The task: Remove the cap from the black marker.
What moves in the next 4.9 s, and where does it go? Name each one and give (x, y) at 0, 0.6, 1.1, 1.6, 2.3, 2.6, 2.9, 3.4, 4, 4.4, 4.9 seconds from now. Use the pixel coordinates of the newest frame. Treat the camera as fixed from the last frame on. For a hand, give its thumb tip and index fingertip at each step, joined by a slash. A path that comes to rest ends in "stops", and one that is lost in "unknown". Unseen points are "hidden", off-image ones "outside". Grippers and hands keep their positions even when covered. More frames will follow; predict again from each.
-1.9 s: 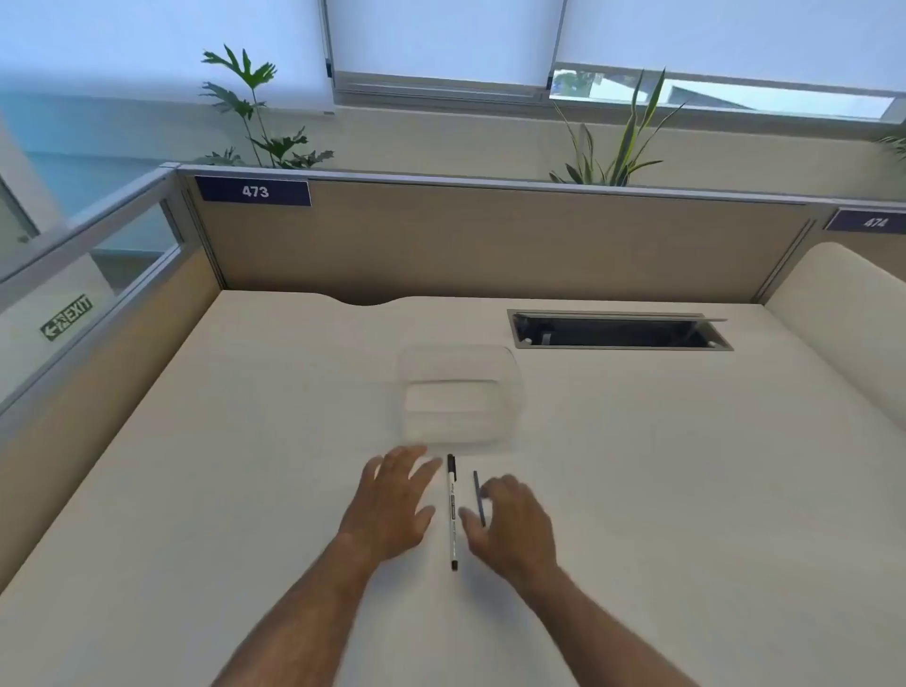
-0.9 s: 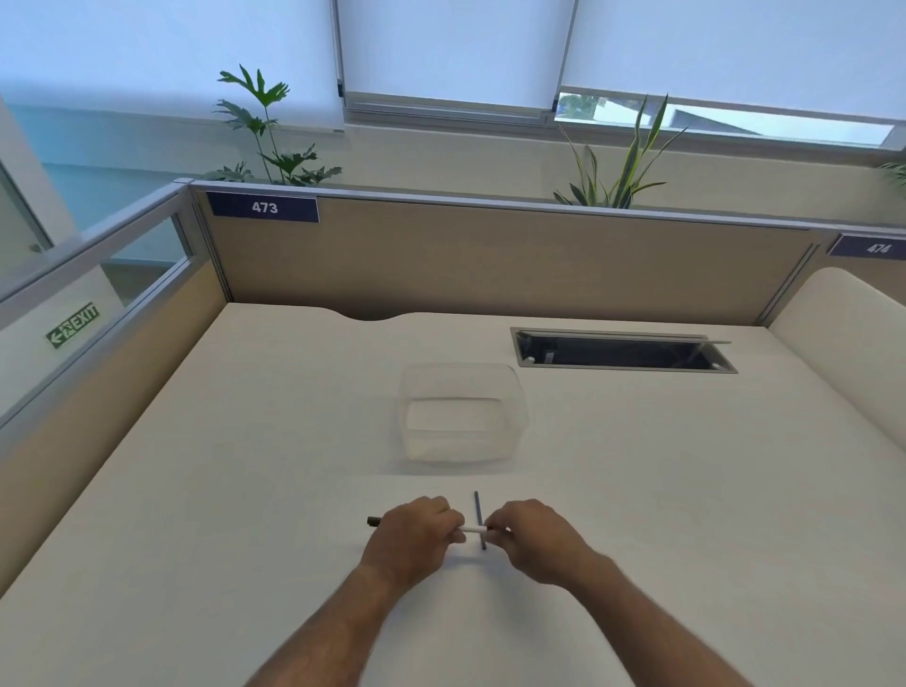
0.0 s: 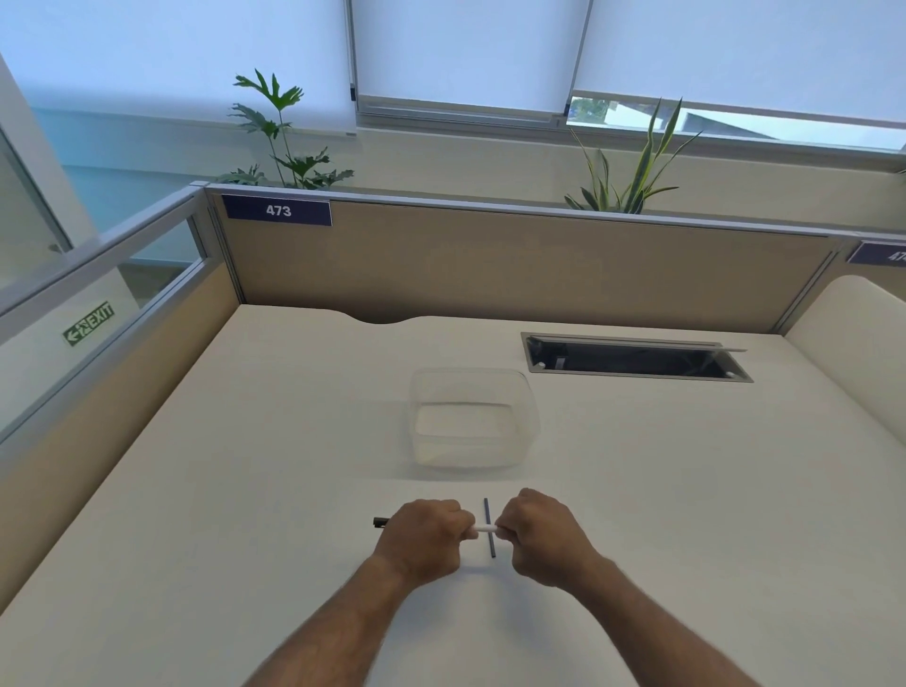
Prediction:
white marker body with black cap: (442, 525) (439, 517) (444, 516) (445, 515) (444, 514) (446, 513) (448, 514) (446, 515) (448, 510) (441, 510) (436, 505)
left hand: (468, 523)/(456, 530) (468, 512)/(461, 516) (470, 512)/(464, 516) (472, 510)/(467, 514) (470, 510)/(463, 515) (472, 508)/(467, 513) (474, 509)/(469, 513) (483, 510)/(470, 516) (496, 501)/(488, 500) (490, 507)/(479, 512) (479, 500)/(488, 503)
right hand: (512, 528)/(507, 539) (498, 520)/(496, 498) (523, 514)/(514, 526) (509, 517)/(505, 513) (516, 511)/(505, 518) (511, 516)/(503, 510) (507, 529)/(508, 499) (516, 511)/(517, 528) (501, 525)/(501, 484) (517, 509)/(523, 526) (514, 504)/(518, 520)

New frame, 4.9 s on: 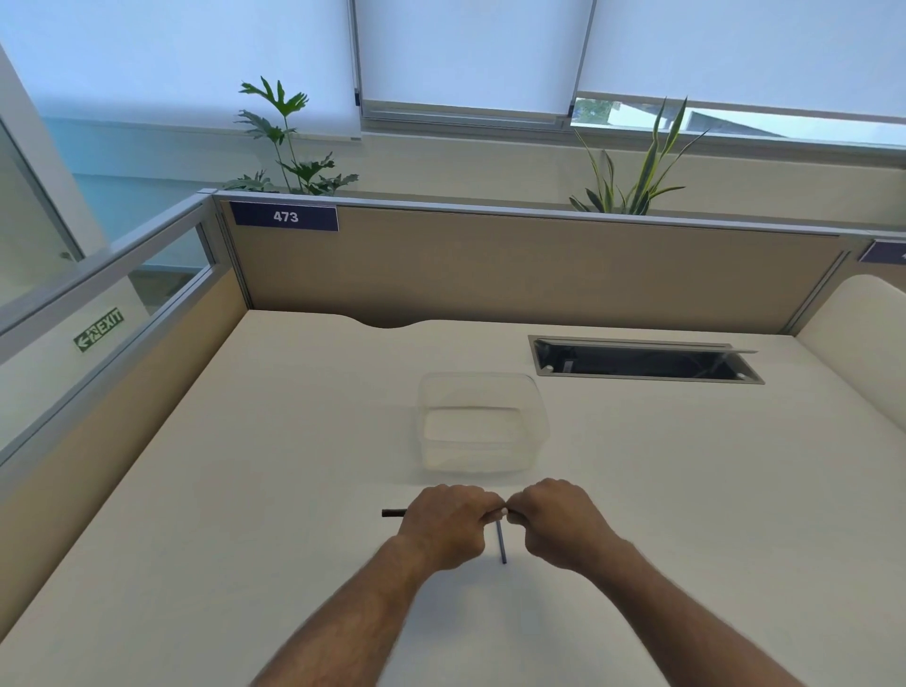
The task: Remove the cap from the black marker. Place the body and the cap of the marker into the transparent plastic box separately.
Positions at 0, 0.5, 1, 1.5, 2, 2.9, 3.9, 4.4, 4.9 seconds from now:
white marker body with black cap: (446, 511) (442, 510) (438, 512) (438, 517) (436, 519) (428, 499) (464, 490) (476, 484) (498, 473)
short black marker end plug: hidden hidden hidden (510, 518) (513, 522) (539, 507) hidden hidden (544, 532)
left hand: (490, 506)/(498, 508) (483, 507)/(492, 510) (479, 509)/(495, 511) (483, 511)/(492, 512) (485, 514)/(482, 520) (467, 469)/(474, 474) (484, 463)/(464, 456) (479, 456)/(449, 457) (467, 487)/(446, 508)
right hand: (525, 510)/(530, 526) (527, 516)/(525, 529) (535, 523)/(531, 534) (504, 538)/(502, 497) (513, 541)/(514, 499) (543, 527)/(541, 521) (489, 524)/(501, 493) (497, 517)/(497, 498) (532, 464)/(539, 449)

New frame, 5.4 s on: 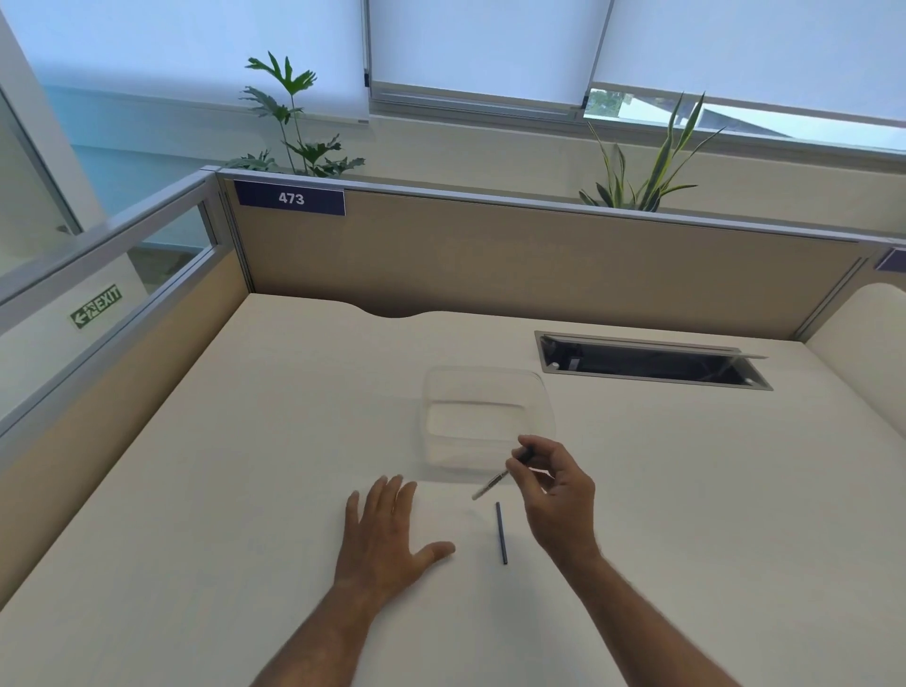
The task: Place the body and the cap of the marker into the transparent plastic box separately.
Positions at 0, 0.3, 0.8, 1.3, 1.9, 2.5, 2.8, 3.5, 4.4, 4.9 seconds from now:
white marker body with black cap: (503, 475) (494, 475) (491, 476) (491, 481) (488, 490) (491, 474) (490, 469) (523, 435) (493, 476) (469, 462)
dark ink refill with clear end: hidden hidden hidden hidden hidden (470, 504) (467, 500) (472, 502) (500, 462) (520, 412)
left hand: (450, 541)/(406, 482) (444, 546)/(400, 481) (444, 545)/(400, 480) (444, 544)/(401, 480) (444, 544)/(401, 479) (448, 544)/(412, 487) (474, 525)/(458, 492) (481, 500)/(478, 502) (502, 451)/(505, 453) (477, 455)/(481, 450)
right hand: (513, 466)/(518, 444) (500, 469)/(504, 448) (494, 467)/(498, 444) (496, 474)/(498, 453) (490, 480)/(492, 462) (495, 463)/(500, 447) (493, 458)/(498, 441) (549, 427)/(555, 423) (507, 496)/(521, 465) (521, 432)/(529, 422)

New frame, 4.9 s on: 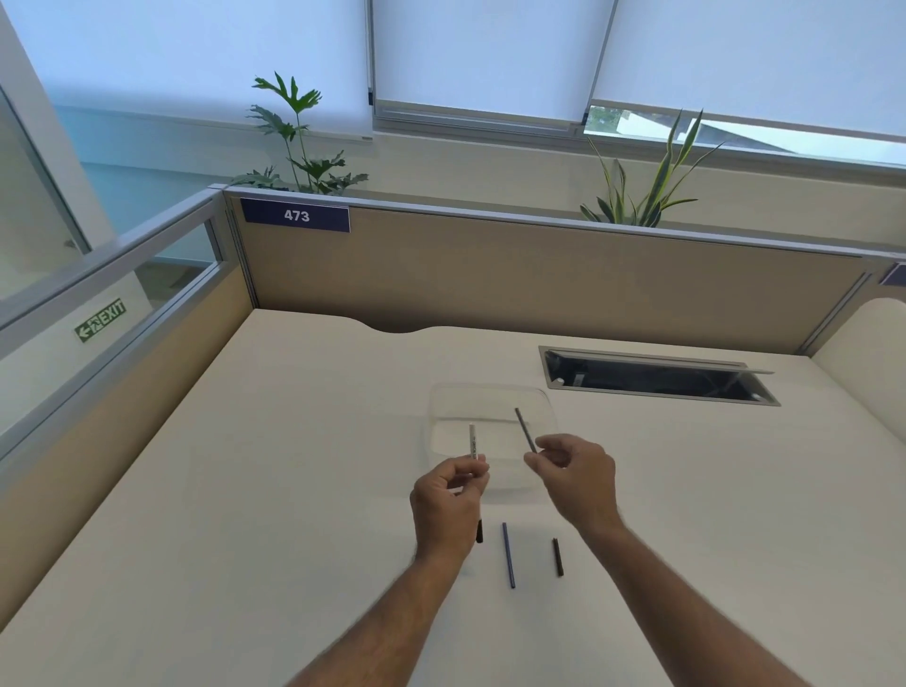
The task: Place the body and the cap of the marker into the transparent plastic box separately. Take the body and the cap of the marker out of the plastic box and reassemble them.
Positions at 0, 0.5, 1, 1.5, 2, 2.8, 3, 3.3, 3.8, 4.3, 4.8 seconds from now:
white marker body with black cap: (476, 483) (470, 483) (465, 494) (464, 504) (462, 515) (472, 506) (472, 505) (472, 504) (473, 507) (472, 509) (464, 505)
thin blue refill: (508, 555) (508, 555) (508, 555) (507, 556) (509, 535) (521, 429) (519, 431) (519, 430) (516, 432) (497, 460) hidden
dark ink refill with clear end: (527, 432) (531, 439) (502, 454) stops
left hand: (483, 476)/(488, 471) (476, 475)/(460, 469) (476, 472)/(469, 464) (476, 479)/(470, 476) (473, 491)/(470, 483) (488, 494)/(487, 477) (489, 493)/(488, 475) (489, 494)/(487, 474) (488, 494)/(486, 475) (492, 490)/(491, 476) (476, 490)/(487, 478)
right hand: (528, 452)/(535, 441) (534, 432)/(551, 432) (508, 509)/(524, 507) (513, 585)/(524, 585) (515, 552)/(513, 551) (506, 447)/(508, 441) (505, 448)/(507, 441) (506, 449)/(506, 442) (504, 451)/(506, 444) (493, 469)/(496, 465) (531, 491)/(539, 490)

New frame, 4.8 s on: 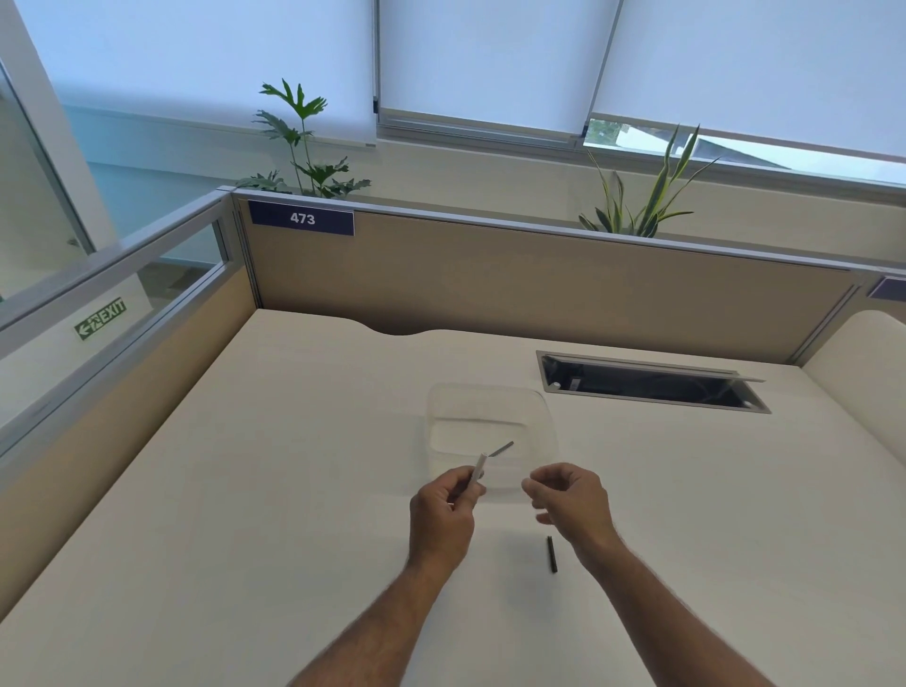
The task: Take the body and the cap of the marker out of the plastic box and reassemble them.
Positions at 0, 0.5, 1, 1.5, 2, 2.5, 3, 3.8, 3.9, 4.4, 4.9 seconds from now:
white marker body with black cap: (462, 500) (459, 501) (448, 516) (442, 521) (445, 524) (444, 530) (450, 533) stops
short black marker end plug: (552, 554) (552, 551) (541, 525) (519, 498) (516, 505) (513, 513) (514, 518) (517, 527) (520, 527) hidden hidden
left hand: (473, 486)/(485, 474) (471, 482)/(483, 481) (482, 484)/(489, 485) (485, 503)/(497, 488) (490, 507)/(500, 491) (490, 515)/(500, 501) (498, 522)/(499, 521) (498, 522)/(494, 523) stops
right hand: (527, 488)/(534, 488) (554, 574)/(572, 579) (546, 540)/(548, 536) (527, 503)/(523, 496) (524, 509)/(520, 504) (519, 517)/(514, 511) (507, 516)/(507, 536) (512, 505)/(516, 551) (516, 499)/(514, 550) (510, 526)/(514, 540) (509, 530)/(502, 522)

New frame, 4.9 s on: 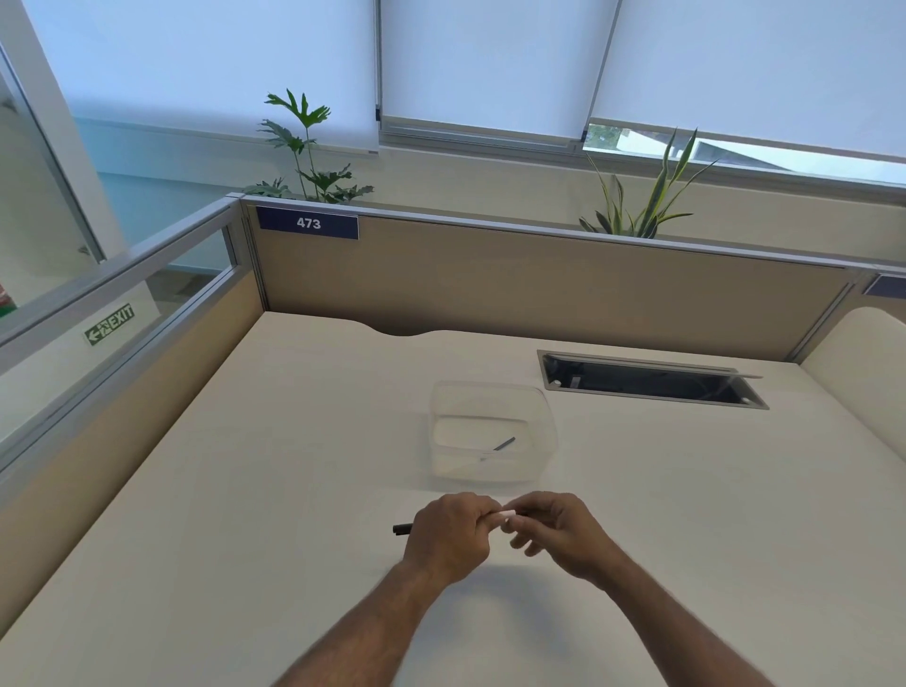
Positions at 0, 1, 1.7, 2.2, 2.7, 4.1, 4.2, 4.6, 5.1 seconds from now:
white marker body with black cap: (456, 521) (457, 515) (461, 510) (461, 511) stops
left hand: (501, 508)/(496, 515) (507, 506)/(520, 503) (503, 495)/(505, 502) (497, 499)/(503, 515) (496, 500)/(502, 516) (503, 501)/(504, 516) stops
right hand: (511, 519)/(504, 511) (514, 499)/(522, 530) (522, 492)/(522, 520) (526, 501)/(528, 511) (519, 486)/(534, 532) (527, 499)/(531, 521) (527, 496)/(536, 527) (531, 473)/(531, 538) (537, 495)/(543, 518)

